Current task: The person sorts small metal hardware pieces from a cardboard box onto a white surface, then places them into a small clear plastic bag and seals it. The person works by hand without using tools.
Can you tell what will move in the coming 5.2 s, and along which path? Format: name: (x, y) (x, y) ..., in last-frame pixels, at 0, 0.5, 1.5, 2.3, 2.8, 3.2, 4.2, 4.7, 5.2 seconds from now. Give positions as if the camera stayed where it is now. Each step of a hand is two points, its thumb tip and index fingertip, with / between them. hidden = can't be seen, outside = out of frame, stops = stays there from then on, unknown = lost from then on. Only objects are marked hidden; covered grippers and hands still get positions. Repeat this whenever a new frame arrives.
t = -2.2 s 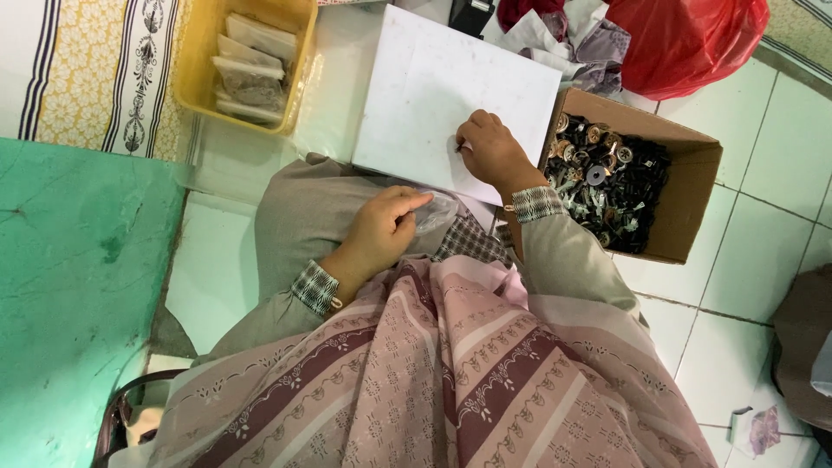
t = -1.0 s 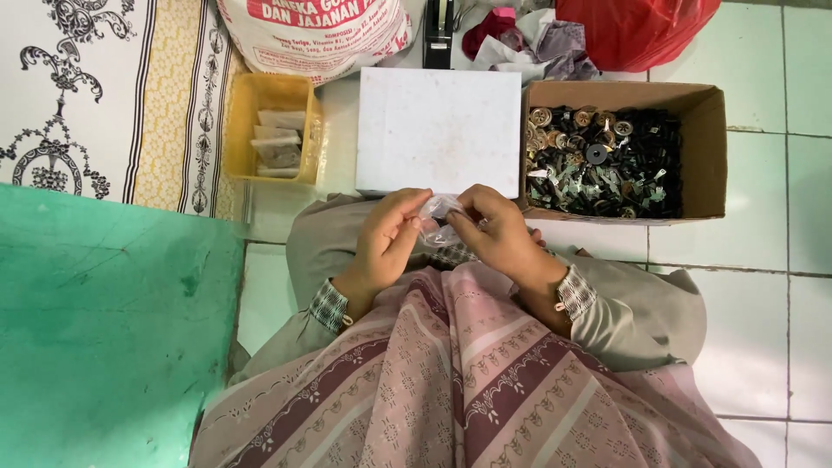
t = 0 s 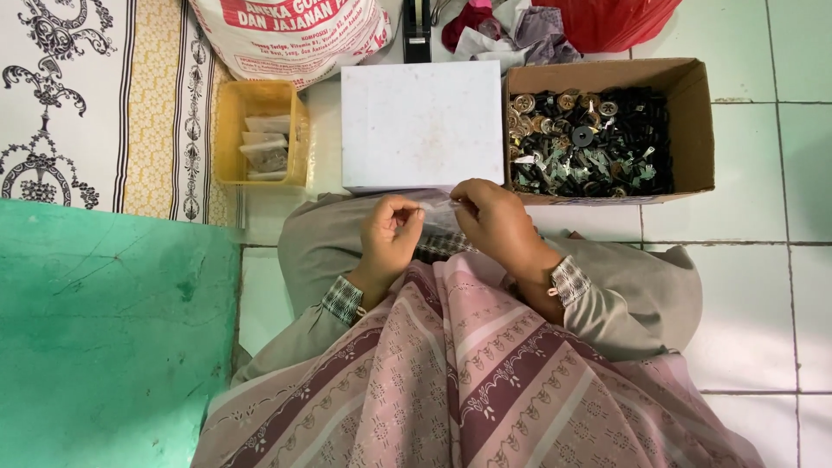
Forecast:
small clear plastic bag: (438, 216) (455, 226) (448, 230) (447, 218) (445, 214) (443, 217) (441, 208) (432, 80) (431, 138)
left hand: (424, 211)/(422, 205) (428, 224)/(430, 226) (423, 235)/(425, 226) (433, 225)/(437, 215) (433, 218)/(433, 209) (447, 216)/(451, 203) (425, 211)/(425, 206) (403, 69)/(407, 64) (414, 190)/(416, 188)
right hand: (461, 209)/(454, 196) (482, 211)/(474, 201) (469, 230)/(468, 226) (469, 206)/(468, 203) (458, 217)/(461, 208) (446, 222)/(446, 217) (455, 217)/(456, 213) (464, 70)/(462, 62) (459, 184)/(456, 180)

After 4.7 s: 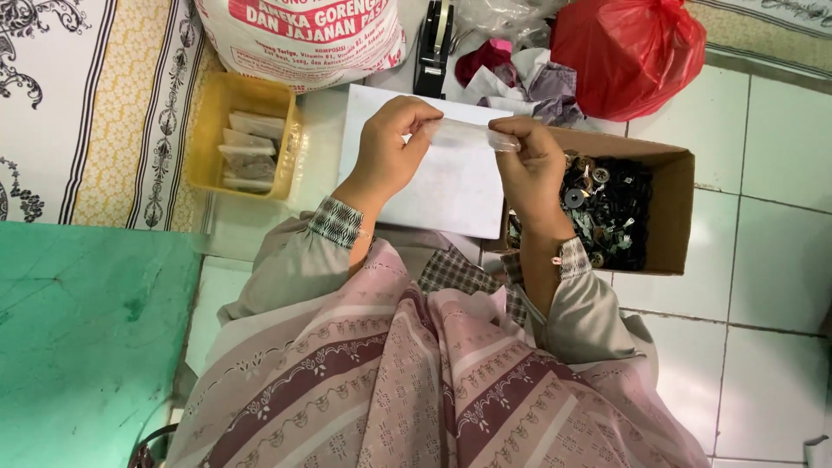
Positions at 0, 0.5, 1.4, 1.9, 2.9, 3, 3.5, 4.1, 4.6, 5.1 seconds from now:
small clear plastic bag: (462, 138) (433, 174) (434, 176) (434, 174) (431, 175) (430, 185) (431, 183) (434, 192) (435, 190) (436, 184)
small metal hardware pieces: hidden (440, 133) (438, 139) (438, 138) (440, 135) (440, 134) (440, 138) (439, 150) stops
left hand: (433, 120)/(439, 117) (407, 224)/(409, 222) (415, 208)/(406, 220) (415, 205)/(409, 208) (432, 154)/(440, 146) (432, 154)/(438, 149) (430, 169)/(429, 169) (409, 218)/(416, 215) (395, 253)/(422, 224) (425, 218)/(416, 223)
right hand: (496, 134)/(497, 128) (455, 228)/(453, 223) (450, 217)/(455, 220) (441, 215)/(449, 216) (460, 163)/(454, 149) (453, 155)/(447, 142) (451, 174)/(443, 171) (451, 248)/(437, 227) (441, 245)/(441, 234) (445, 224)/(451, 221)

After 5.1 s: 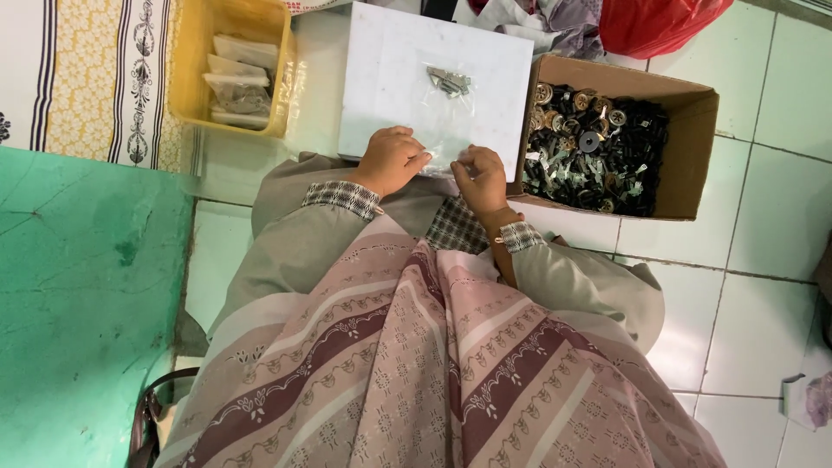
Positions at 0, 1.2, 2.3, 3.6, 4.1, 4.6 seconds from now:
left hand: (431, 156)/(420, 162) (424, 169)/(414, 170) (434, 166)/(425, 175) (420, 147)/(422, 137) (430, 154)/(429, 156) (428, 156)/(427, 155)
right hand: (451, 164)/(457, 161) (456, 170)/(463, 177) (453, 171)/(463, 169) (458, 158)/(461, 142) (456, 153)/(463, 144) (450, 163)/(447, 156)

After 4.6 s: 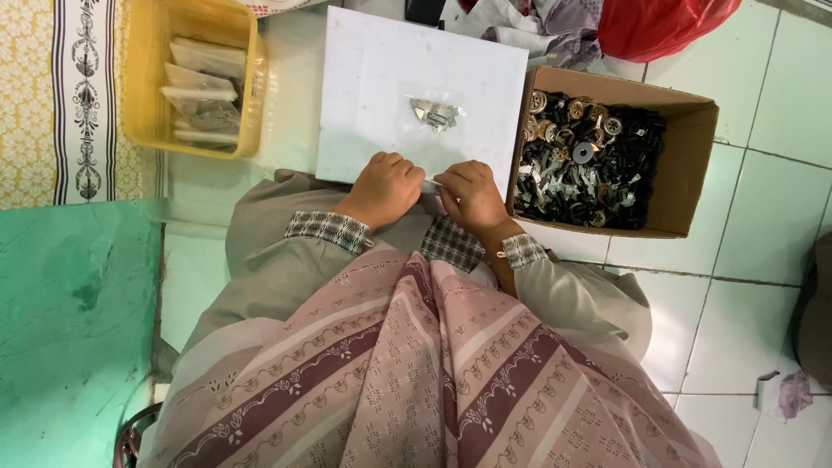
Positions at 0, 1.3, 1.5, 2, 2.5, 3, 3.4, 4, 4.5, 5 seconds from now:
small metal hardware pieces: (434, 114) (426, 135) stops
left hand: (415, 180)/(414, 179) (414, 173)/(412, 173) (411, 161)/(418, 152) (429, 179)/(434, 161) (423, 216)/(430, 164) (417, 212)/(427, 169) (416, 192)/(424, 168) (415, 169)/(415, 165) (408, 164)/(409, 144) (408, 172)/(411, 166)
right hand: (439, 186)/(436, 179) (449, 175)/(443, 174) (451, 171)/(448, 157) (441, 164)/(449, 146) (446, 167)/(442, 156) (447, 167)/(445, 156) (450, 168)/(447, 155) (448, 159)/(448, 145) (439, 164)/(445, 142) (445, 174)/(443, 166)

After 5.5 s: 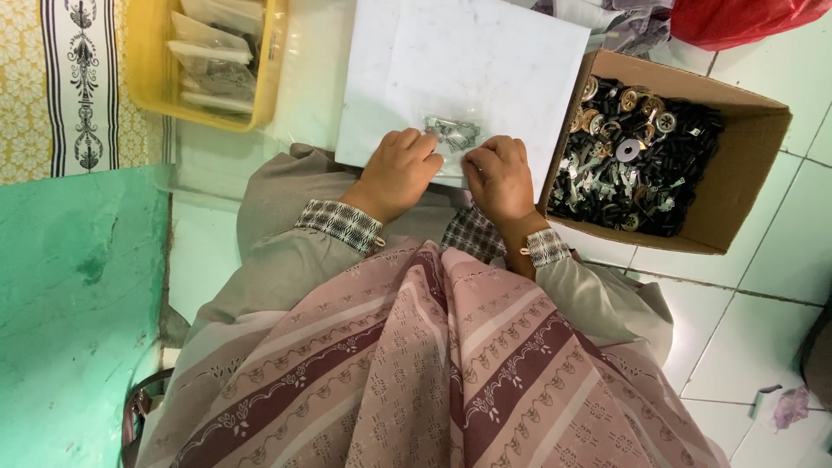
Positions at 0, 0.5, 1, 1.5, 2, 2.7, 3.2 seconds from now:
small clear plastic bag: (451, 139) (450, 137) (448, 129) (449, 128) (450, 125) (453, 119) (452, 109)
small metal hardware pieces: (452, 133) (450, 132) (450, 126) (450, 124) (450, 122) (454, 117) (453, 107)
left hand: (440, 166)/(432, 164) (435, 152)/(430, 154) (452, 152)/(451, 151) (448, 152)/(451, 142) (454, 168)/(459, 138) (445, 139)/(459, 130) (445, 129)/(458, 121)
right hand: (469, 159)/(470, 158) (468, 157)/(463, 149) (466, 140)/(467, 131) (472, 131)/(480, 110) (476, 128)/(478, 113) outside outside

